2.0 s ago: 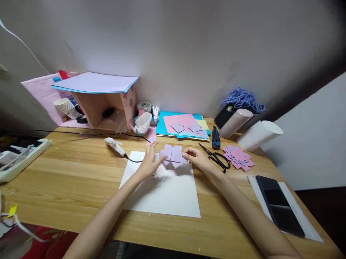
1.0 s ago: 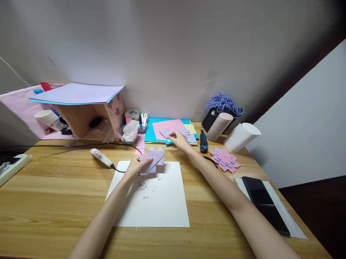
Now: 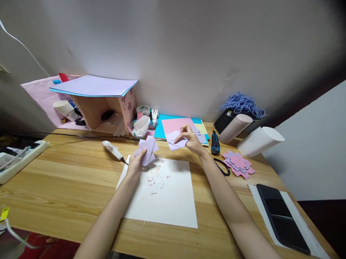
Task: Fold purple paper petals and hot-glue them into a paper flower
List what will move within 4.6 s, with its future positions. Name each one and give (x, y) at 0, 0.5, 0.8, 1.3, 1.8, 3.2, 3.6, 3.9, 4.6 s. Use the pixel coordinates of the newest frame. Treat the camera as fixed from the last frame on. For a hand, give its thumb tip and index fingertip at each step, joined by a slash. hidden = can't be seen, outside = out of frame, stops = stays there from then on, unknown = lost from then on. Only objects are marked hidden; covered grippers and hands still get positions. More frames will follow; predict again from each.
purple paper flower: (148, 150) (152, 154) (154, 155) (158, 155) stops
folded purple paper petal: (176, 140) (168, 155) (168, 154) (169, 153) (169, 152) (168, 151) (164, 147) stops
left hand: (147, 149)/(146, 149) (151, 152)/(151, 151) (153, 153)/(153, 151) (156, 154)/(156, 152) (156, 154)/(156, 153) (154, 154)/(155, 150) stops
right hand: (177, 141)/(174, 142) (169, 157)/(169, 158) (168, 156)/(168, 157) (168, 155)/(167, 156) (168, 153)/(167, 155) (169, 153)/(165, 151) (168, 143)/(165, 144) (167, 143)/(169, 147) (166, 148)/(171, 149)

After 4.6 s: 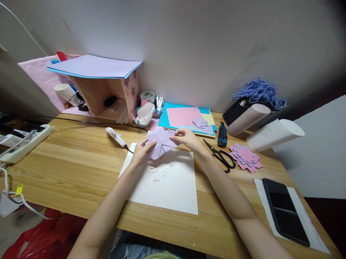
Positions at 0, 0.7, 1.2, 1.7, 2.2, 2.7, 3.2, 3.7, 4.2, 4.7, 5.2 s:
purple paper flower: (161, 142) (138, 164) (95, 163) (97, 165) stops
white hot glue gun: (115, 136) (115, 136) (115, 136) (112, 137) (119, 138) (109, 148) (110, 147) (107, 147) (108, 147) stops
left hand: (156, 142)/(156, 138) (139, 164)/(136, 158) (94, 169)/(98, 167) (93, 165)/(97, 163) (95, 163)/(96, 162) (94, 164)/(96, 164) (96, 163)/(95, 162) (96, 163)/(95, 162) (96, 163)/(95, 162) (96, 163)/(96, 162) (95, 163)/(99, 160)
right hand: (170, 138)/(175, 138) (154, 153)/(155, 151) (138, 148)/(140, 150) (115, 147)/(117, 141) (122, 145)/(122, 147) (114, 153)/(116, 157) (115, 153)/(119, 156) (112, 153)/(118, 156) (113, 152)/(121, 155) (113, 152)/(116, 157) (115, 150)/(117, 156)

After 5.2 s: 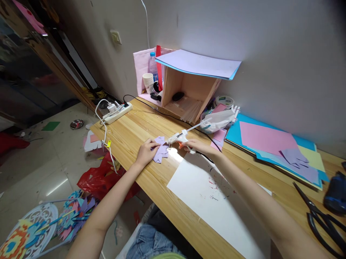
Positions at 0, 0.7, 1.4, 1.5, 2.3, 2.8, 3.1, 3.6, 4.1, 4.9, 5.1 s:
purple paper flower: (159, 150) (160, 148) (157, 148) (157, 147) (162, 152) (206, 167) (232, 176) (256, 190) (246, 174) (236, 163) (235, 163)
folded purple paper petal: (294, 158) (294, 158) (294, 158) (294, 158) (294, 158) (294, 158) (294, 158) (294, 158) (295, 150) (269, 164) (269, 164)
white hot glue gun: (178, 137) (188, 124) (183, 127) stops
left hand: (159, 147)/(162, 145) (160, 149)/(162, 148) (164, 155)/(162, 147) (166, 158)/(162, 147) (158, 147)/(159, 150) (204, 158)/(199, 156) (231, 171)/(223, 162) (261, 182)/(249, 178) (250, 166)/(238, 164) (235, 156)/(229, 153) (236, 157)/(229, 154)
right hand: (182, 144)/(180, 149) (187, 132)/(185, 133) (182, 137)/(184, 133) (183, 138)/(185, 132) (186, 161)/(185, 150) (223, 166)/(218, 165) (250, 174)/(243, 170) (270, 181)/(261, 178) (299, 154)/(310, 151) (287, 172)/(278, 170) (284, 171)/(280, 169)

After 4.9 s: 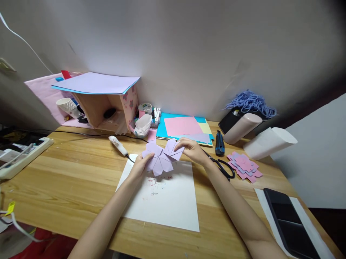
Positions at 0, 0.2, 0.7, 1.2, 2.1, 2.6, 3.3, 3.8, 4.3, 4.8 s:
left hand: (154, 153)/(155, 152) (155, 154)/(155, 153) (156, 155)/(156, 154) (158, 158)/(159, 156) (159, 157)/(159, 156) (159, 158)/(160, 157) (163, 162)/(161, 157) (159, 158)/(159, 154) (159, 158)/(159, 154) (158, 156)/(155, 154)
right hand: (182, 150)/(175, 152) (178, 150)/(175, 150) (185, 156)/(173, 155) (182, 156)/(173, 157) (170, 156)/(169, 155) (168, 156)/(167, 155) (165, 157)/(165, 155) (169, 166)/(168, 158) (171, 167)/(172, 163) (166, 158)/(165, 154)

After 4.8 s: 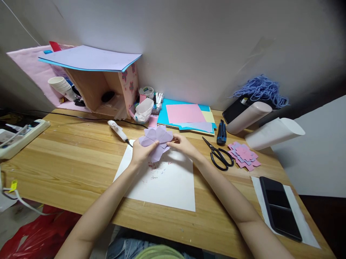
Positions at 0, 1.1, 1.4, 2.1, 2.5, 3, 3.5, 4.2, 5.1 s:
purple paper flower: (157, 142) (157, 143) (156, 141) (157, 141) (156, 140) (152, 137) (153, 137) (153, 135) (162, 139)
left hand: (159, 142)/(155, 141) (159, 142)/(156, 140) (157, 141)/(154, 137) (159, 145)/(157, 137) (158, 144)/(156, 136) (156, 141)/(152, 135) (157, 142)/(151, 136) (158, 142)/(155, 138) (164, 146)/(163, 144)
right hand: (166, 144)/(166, 141) (166, 145)/(163, 139) (167, 147)/(162, 139) (167, 149)/(163, 143) (166, 153)/(162, 145) (162, 148)/(161, 144) (163, 146)/(165, 141) (165, 145)/(172, 130) (165, 146)/(166, 141)

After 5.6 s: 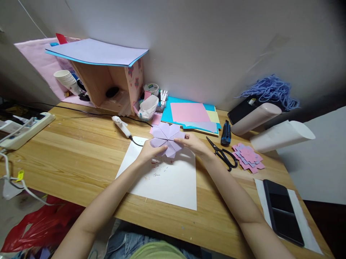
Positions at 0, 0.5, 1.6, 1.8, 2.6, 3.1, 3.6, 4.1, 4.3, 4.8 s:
purple paper flower: (167, 140) (164, 143) (166, 145) (166, 145) (163, 141) (164, 143) (105, 154) (103, 157) (106, 157) (108, 158)
white hot glue gun: (121, 125) (121, 125) (121, 125) (121, 125) (121, 125) (121, 125) (121, 125) (121, 126) (121, 125) (127, 138)
left hand: (167, 147)/(165, 143) (165, 143)/(163, 140) (167, 145)/(164, 143) (167, 145)/(164, 143) (165, 142)/(163, 139) (165, 145)/(162, 142) (100, 160)/(108, 156) (103, 162)/(105, 154) (108, 156)/(107, 154) (104, 154)/(107, 155)
right hand: (176, 139)/(174, 139) (170, 144)/(170, 143) (169, 144)/(173, 146) (170, 144)/(172, 145) (168, 146)/(167, 141) (169, 144)/(167, 141) (150, 144)/(150, 147) (122, 137)/(128, 130) (121, 134)/(122, 132) (126, 146)/(129, 149)

